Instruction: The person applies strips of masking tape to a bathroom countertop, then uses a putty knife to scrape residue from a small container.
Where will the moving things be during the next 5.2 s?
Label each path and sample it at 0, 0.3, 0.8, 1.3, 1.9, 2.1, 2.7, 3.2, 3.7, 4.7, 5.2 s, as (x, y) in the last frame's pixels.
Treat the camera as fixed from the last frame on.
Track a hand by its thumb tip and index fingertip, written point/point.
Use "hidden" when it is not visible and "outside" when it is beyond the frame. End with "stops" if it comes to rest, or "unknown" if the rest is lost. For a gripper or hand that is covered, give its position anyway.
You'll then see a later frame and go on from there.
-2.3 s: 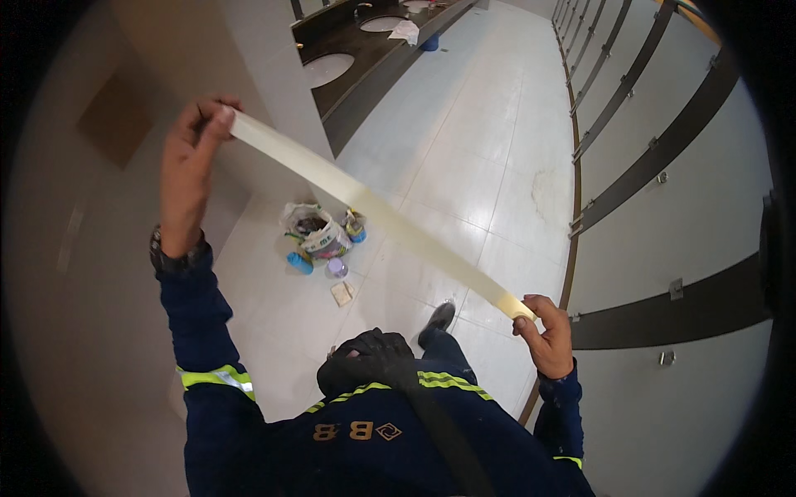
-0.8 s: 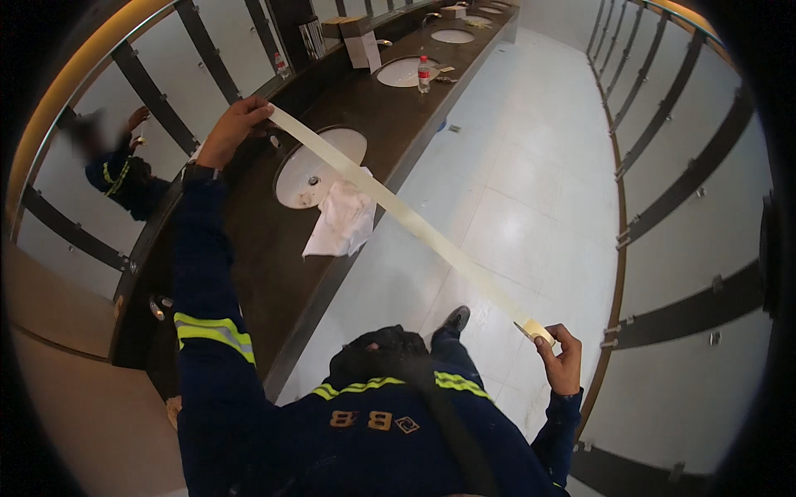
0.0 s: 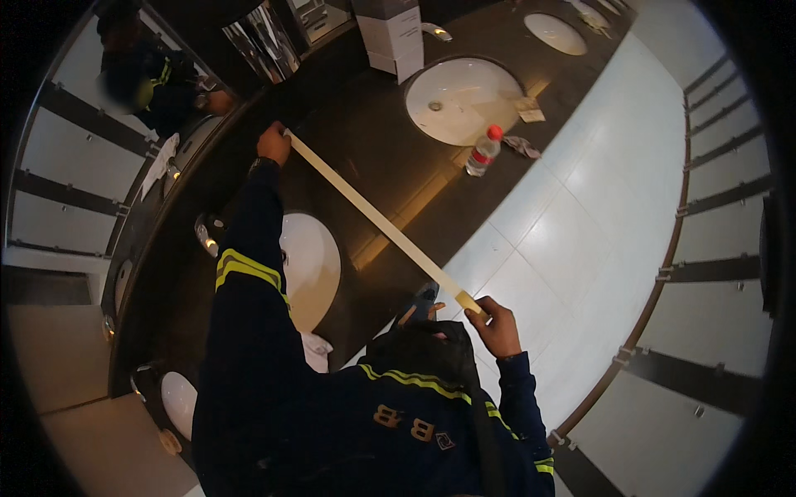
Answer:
roll of masking tape with unrolled strip: (471, 306) (453, 272) (452, 260) (448, 259) (443, 261) (443, 260) (451, 258) (451, 258) (450, 260) stops
right hand: (467, 315)/(474, 310) (451, 281)/(456, 274) (456, 283)/(460, 274) (452, 282)/(458, 274) (451, 287)/(455, 279) (450, 286)/(454, 277) (459, 287)/(465, 280) (459, 288)/(466, 281) (458, 288)/(465, 280) (450, 285)/(455, 275) (451, 283)/(456, 275)

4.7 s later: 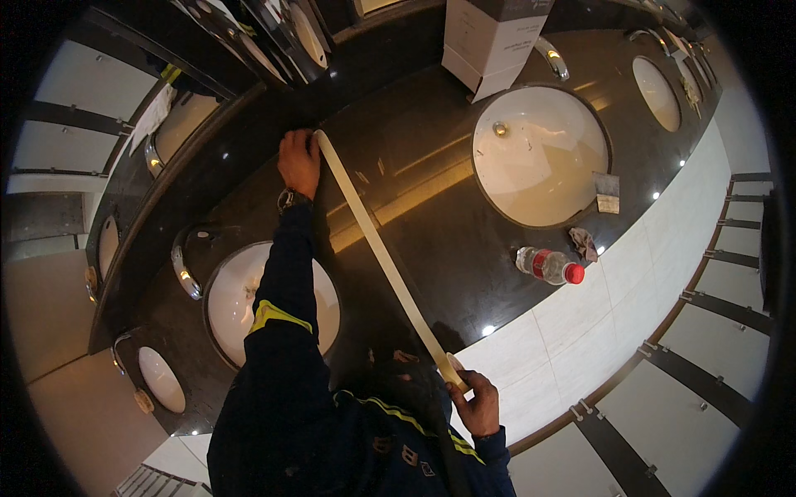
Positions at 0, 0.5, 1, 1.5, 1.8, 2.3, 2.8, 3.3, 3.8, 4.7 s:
left hand: (313, 137)/(308, 130) (313, 139)/(309, 130) (310, 148)/(315, 131) (313, 145)/(316, 127) (313, 144)/(316, 126) (314, 143)/(317, 125) (310, 146)/(316, 125) (311, 145)/(314, 125) (312, 134)/(308, 117) (326, 146)/(316, 125)
right hand: (449, 387)/(457, 375) (450, 385)/(458, 374) (449, 385)/(457, 375) (447, 386)/(459, 375) (449, 388)/(461, 377) (458, 393)/(466, 382) (451, 392)/(461, 382) (451, 391)/(458, 380) (447, 375)/(454, 373) (455, 371)/(462, 359)

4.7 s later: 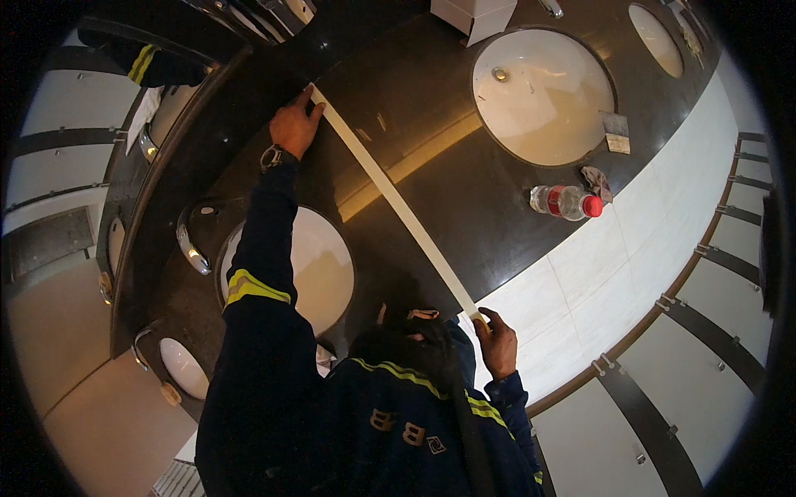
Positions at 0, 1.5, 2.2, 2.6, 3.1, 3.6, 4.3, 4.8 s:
roll of masking tape with unrolled strip: (479, 319) (473, 316) (476, 311) (476, 309) (474, 310) (483, 307) (469, 306) (464, 304)
left hand: (322, 105)/(309, 87) (325, 108)/(315, 87) (336, 110)/(315, 86) (333, 108)/(312, 85) (345, 128)/(323, 99) (347, 127)/(323, 98) (338, 116)/(318, 90) (334, 116)/(315, 90)
right hand: (476, 323)/(482, 310) (473, 317)/(473, 311) (475, 312)/(474, 310) (476, 308)/(475, 309) (473, 312)/(472, 310) (483, 303)/(480, 307) (469, 302)/(466, 306) (470, 302)/(464, 308)

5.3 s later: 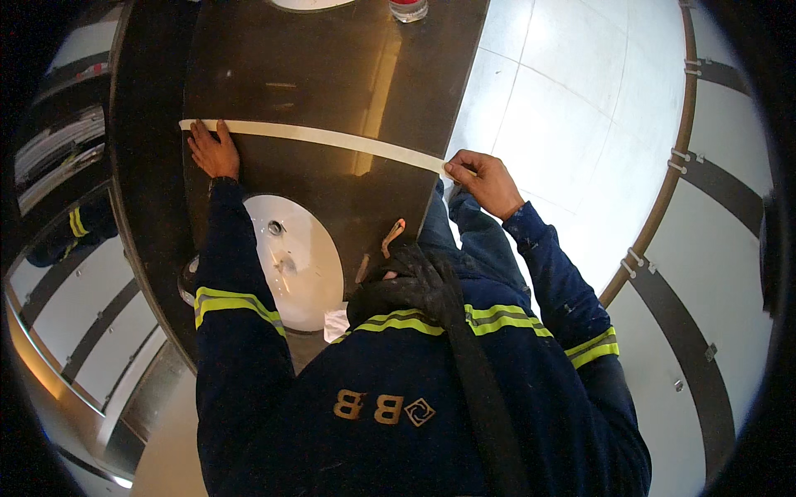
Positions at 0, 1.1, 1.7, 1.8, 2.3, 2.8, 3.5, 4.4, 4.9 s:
roll of masking tape with unrolled strip: (449, 170) (463, 170) (455, 170) (452, 170) (454, 159) (467, 178) (470, 164) (463, 162) (462, 158)
right hand: (449, 165)/(454, 172) (461, 165)/(464, 172) (453, 165)/(456, 171) (451, 168)/(455, 175) (452, 156)/(455, 161) (459, 171)/(462, 175) (463, 167)/(467, 168) (473, 156)/(479, 159) (472, 154)/(476, 158)

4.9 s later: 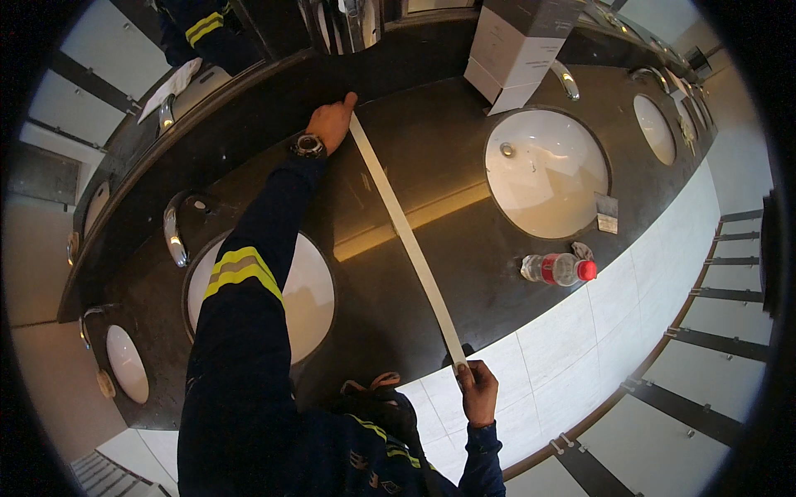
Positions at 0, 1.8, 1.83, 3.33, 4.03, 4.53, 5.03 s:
left hand: (344, 111)/(346, 101) (346, 138)/(345, 121) (348, 138)/(345, 121) (354, 138)/(344, 115) (363, 151)/(343, 115) (363, 155)/(343, 114) (379, 184)/(364, 142)

